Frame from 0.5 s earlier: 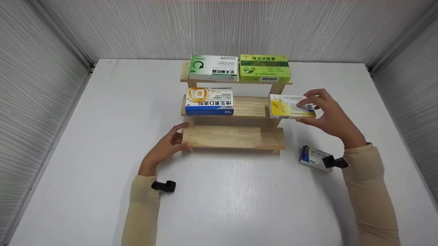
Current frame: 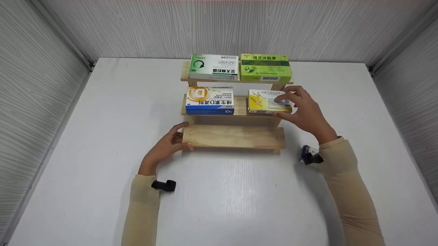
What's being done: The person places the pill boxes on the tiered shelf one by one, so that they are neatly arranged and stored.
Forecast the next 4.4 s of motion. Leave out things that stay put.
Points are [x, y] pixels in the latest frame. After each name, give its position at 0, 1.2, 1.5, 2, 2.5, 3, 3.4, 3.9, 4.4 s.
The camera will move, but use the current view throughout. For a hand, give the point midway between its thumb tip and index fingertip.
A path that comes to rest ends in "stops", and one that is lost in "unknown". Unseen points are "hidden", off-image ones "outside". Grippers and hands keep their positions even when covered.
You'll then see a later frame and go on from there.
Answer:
yellow and white pill box: [270, 102] [261, 104] stops
small white and blue pill box: [315, 157] [315, 157] [315, 157] [315, 157] [315, 157] [315, 157] [317, 159] [318, 157] [304, 149]
right hand: [273, 105] [268, 105] [287, 105] [309, 123] [323, 146] [324, 158] [322, 159] [323, 156] [308, 148]

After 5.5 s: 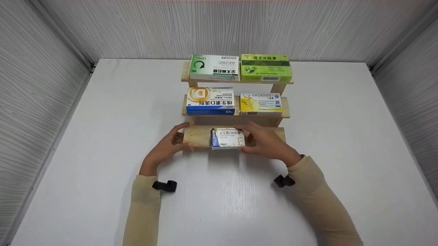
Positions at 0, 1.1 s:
small white and blue pill box: [228, 138] [211, 136]
right hand: [234, 136] [218, 132]

